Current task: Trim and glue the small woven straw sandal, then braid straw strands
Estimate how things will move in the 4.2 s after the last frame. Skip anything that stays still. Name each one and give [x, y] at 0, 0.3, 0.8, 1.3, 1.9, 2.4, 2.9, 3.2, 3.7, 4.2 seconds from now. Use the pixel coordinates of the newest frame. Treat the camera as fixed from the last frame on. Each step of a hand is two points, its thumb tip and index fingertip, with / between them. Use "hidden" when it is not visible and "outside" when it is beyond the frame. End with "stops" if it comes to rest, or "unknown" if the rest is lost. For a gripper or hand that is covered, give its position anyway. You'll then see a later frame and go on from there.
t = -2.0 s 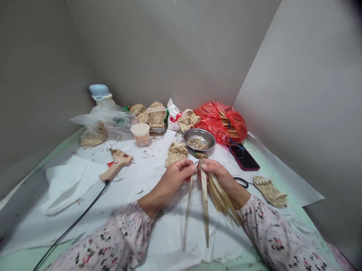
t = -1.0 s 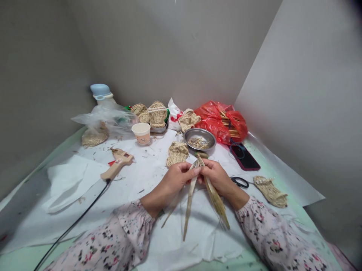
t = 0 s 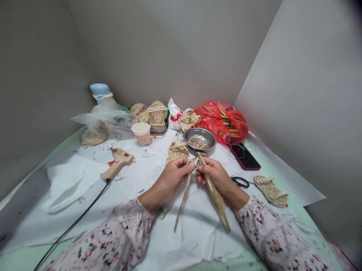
bundle of straw strands: [205, 179] [205, 180] [206, 179] [207, 181] [207, 180] [216, 177] [221, 174] [220, 172] [203, 174] [197, 178]
left hand: [197, 164]/[194, 170] [201, 171]/[197, 174] [202, 179]/[201, 180] [203, 175]/[195, 181] [205, 181]/[203, 177] [210, 194]/[204, 190] [207, 214]/[206, 207] [200, 209]/[206, 223] [189, 156]/[190, 156] [201, 171]/[198, 166]
right hand: [197, 168]/[197, 170] [198, 164]/[196, 165] [199, 161]/[199, 163] [197, 162]/[198, 164] [198, 161]/[199, 163] [214, 149]/[214, 153] [224, 145]/[224, 152] [223, 144]/[219, 148] [204, 157]/[200, 151] [198, 162]/[198, 164]

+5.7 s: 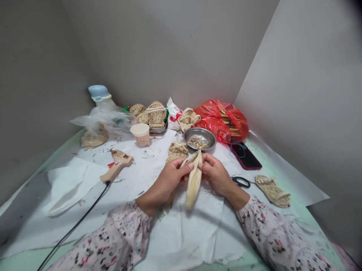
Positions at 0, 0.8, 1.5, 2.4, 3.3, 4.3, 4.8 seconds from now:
right hand: [198, 165]/[201, 165] [199, 172]/[197, 165] [196, 172]/[196, 173] [194, 174]/[197, 175] [195, 173]/[193, 168] [195, 173]/[191, 170] [195, 171]/[194, 171]

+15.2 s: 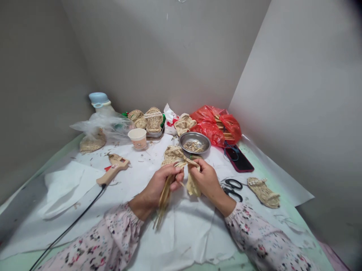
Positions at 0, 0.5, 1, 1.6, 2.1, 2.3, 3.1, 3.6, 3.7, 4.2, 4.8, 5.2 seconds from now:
bundle of straw strands: [188, 177] [190, 176] [188, 173] [187, 178] [187, 177] [187, 178] [188, 178] [189, 177] [188, 176] [182, 182] [179, 181] [178, 184]
left hand: [184, 170]/[182, 174] [181, 169]/[179, 173] [183, 177]/[183, 176] [186, 172]/[180, 180] [188, 172]/[182, 180] [188, 171]/[182, 181] [187, 171]/[186, 175] [184, 169]/[181, 173] [183, 169]/[179, 174] [188, 169]/[186, 173] [183, 167]/[182, 173] [187, 171]/[184, 176]
right hand: [193, 168]/[191, 168] [193, 166]/[190, 166] [190, 171]/[188, 172] [189, 174]/[189, 176] [189, 173]/[188, 175] [189, 174]/[190, 177] [190, 171]/[190, 175] [189, 169]/[189, 173] [189, 169]/[189, 172] [189, 174]/[190, 178] stops

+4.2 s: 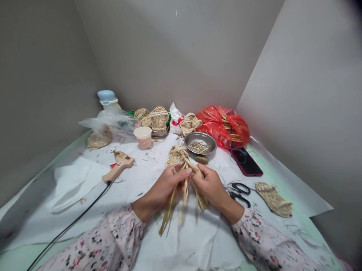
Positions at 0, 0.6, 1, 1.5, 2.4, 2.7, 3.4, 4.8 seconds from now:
left hand: [192, 170]/[190, 175] [187, 168]/[186, 174] [191, 172]/[187, 177] [191, 173]/[188, 179] [190, 173]/[185, 190] [191, 172]/[188, 185] [189, 169]/[188, 174] [191, 171]/[186, 180]

